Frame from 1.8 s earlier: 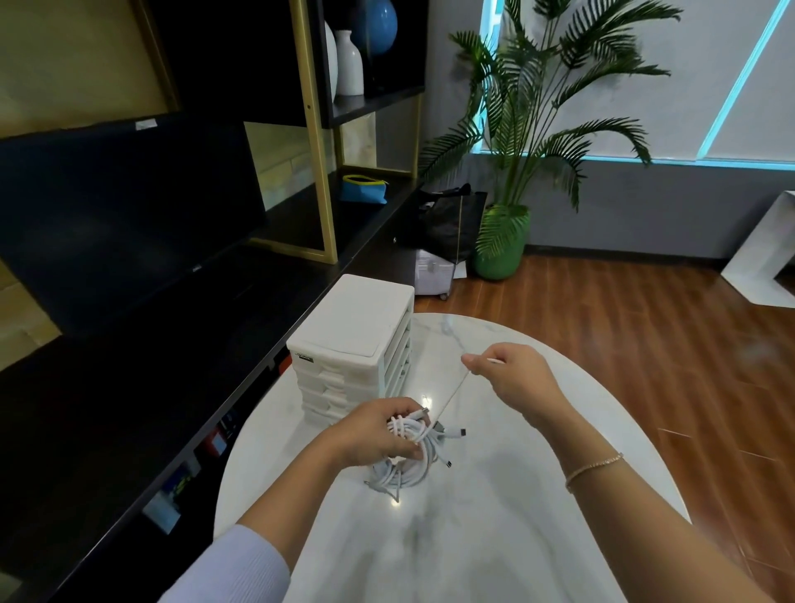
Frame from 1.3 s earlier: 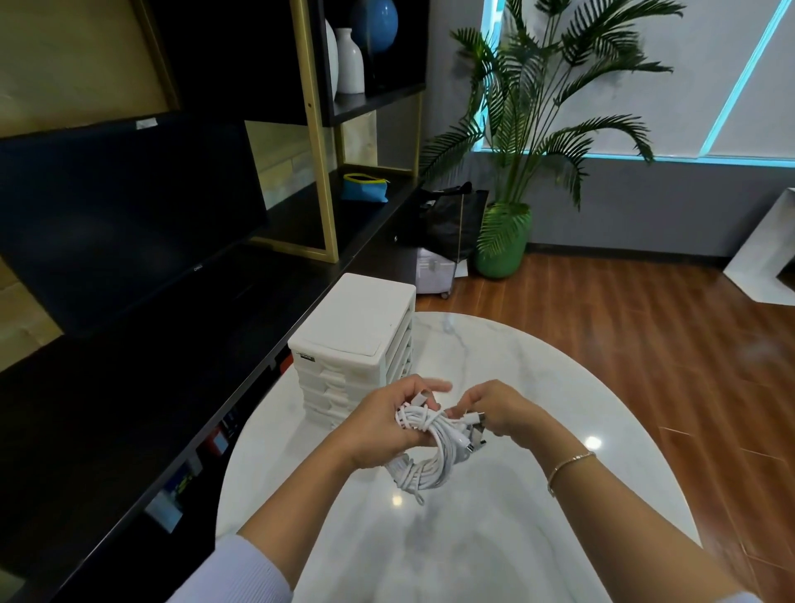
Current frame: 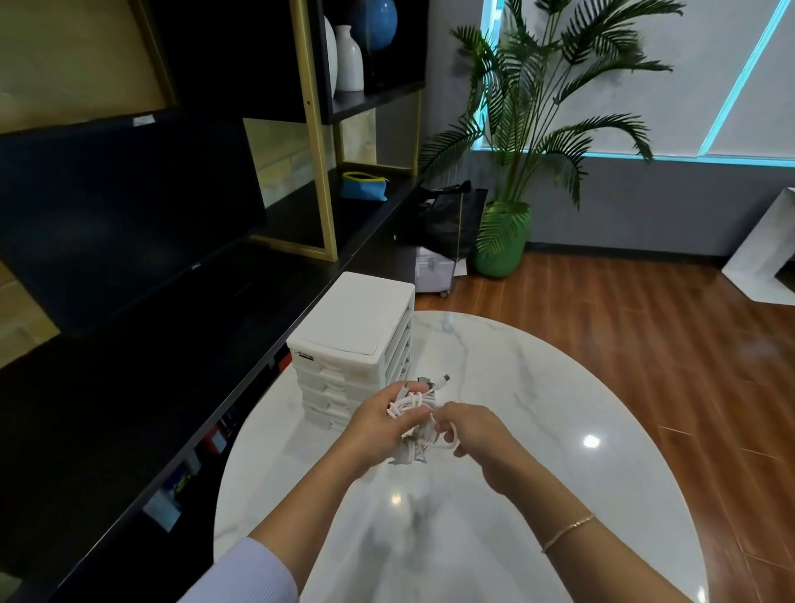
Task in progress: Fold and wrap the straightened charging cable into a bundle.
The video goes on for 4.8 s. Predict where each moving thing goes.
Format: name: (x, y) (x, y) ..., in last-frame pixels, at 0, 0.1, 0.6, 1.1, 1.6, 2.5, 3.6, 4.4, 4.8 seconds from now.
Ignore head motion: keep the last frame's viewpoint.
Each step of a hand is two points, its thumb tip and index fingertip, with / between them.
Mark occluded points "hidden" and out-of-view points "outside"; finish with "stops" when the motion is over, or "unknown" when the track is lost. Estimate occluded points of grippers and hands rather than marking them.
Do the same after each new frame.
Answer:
white charging cable: (416, 423) (413, 420) (434, 446) (430, 431) (424, 429) (414, 437) (421, 431) (425, 429) (426, 422)
left hand: (427, 405)/(430, 387) (425, 411)/(431, 392) (443, 445)/(449, 423) (435, 422)/(434, 400) (438, 426)/(425, 408) (424, 428)/(410, 410) (425, 429)/(413, 399) (430, 428)/(419, 395) (427, 418)/(415, 389)
right hand: (435, 415)/(434, 431) (439, 401)/(441, 426) (446, 379)/(452, 380) (471, 378)/(471, 374) (435, 431)/(439, 445) (459, 416)/(441, 404) (444, 411)/(442, 416) (440, 416)/(440, 421) (433, 422)/(429, 410)

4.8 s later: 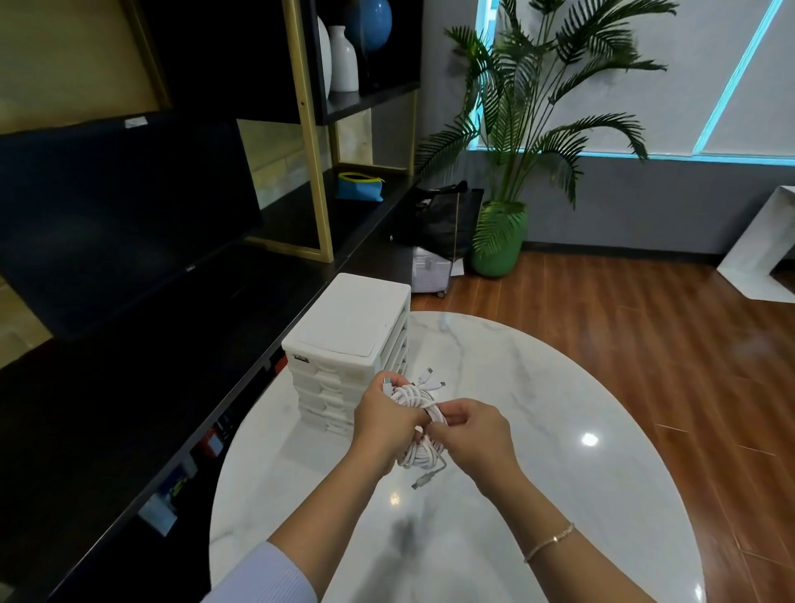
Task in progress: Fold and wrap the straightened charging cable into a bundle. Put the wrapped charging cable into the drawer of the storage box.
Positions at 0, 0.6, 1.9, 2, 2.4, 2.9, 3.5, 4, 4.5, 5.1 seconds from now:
white charging cable: (421, 424) (428, 422) (418, 452) (421, 457) (426, 479) (439, 492) (431, 487) (438, 488) stops
clear plastic drawer: (324, 424) (324, 424) (324, 424) (324, 424) (324, 424) (324, 424) (324, 424) (328, 421) (330, 438) (326, 468)
left hand: (423, 420)/(411, 391) (420, 420)/(423, 399) (432, 429)/(433, 415) (440, 435)/(441, 422) (446, 456)/(435, 437) (430, 516)/(428, 468) (428, 481)/(420, 444) (323, 353)/(330, 334) (317, 365)/(324, 359) (318, 359)/(323, 349)
right hand: (428, 424)/(425, 412) (436, 427)/(439, 417) (425, 445)/(429, 403) (429, 453)/(414, 424) (425, 477)/(435, 481) (441, 484)/(443, 500) (442, 455)/(480, 449) (352, 449)/(354, 426) (352, 452)/(346, 449) (318, 507)/(321, 509)

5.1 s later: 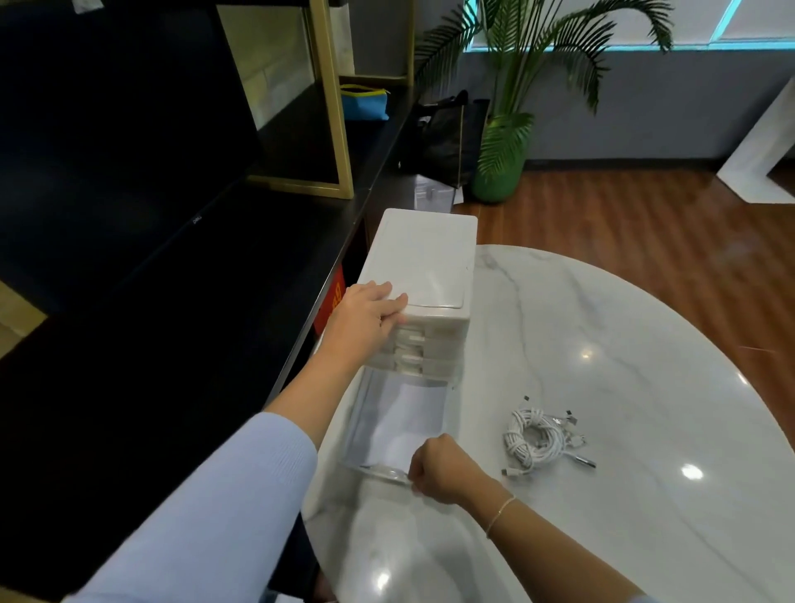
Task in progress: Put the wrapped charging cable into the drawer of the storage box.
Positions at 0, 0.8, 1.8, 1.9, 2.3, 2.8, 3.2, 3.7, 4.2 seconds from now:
white charging cable: (538, 438) (529, 446) (395, 395) (397, 396) (393, 392) (407, 383) (407, 383) hidden hidden
clear plastic drawer: (399, 425) (398, 434) (398, 434) (398, 434) (398, 434) (401, 429) (407, 404) (408, 383) (420, 382)
left hand: (397, 315)/(399, 302) (420, 343)/(419, 306) (376, 328)/(385, 298) (377, 327)/(386, 300) (379, 319)/(383, 301) (424, 327)/(420, 285) (422, 324)/(421, 292) (420, 323)/(421, 291) (427, 306)/(417, 284)
right hand: (418, 472)/(416, 473) (535, 438)/(552, 445) (392, 430)/(407, 401) (387, 446)/(394, 433) (375, 443)/(395, 402) (401, 484)/(461, 399) (417, 425)/(477, 360) (426, 382)/(449, 360) (460, 392)/(484, 361)

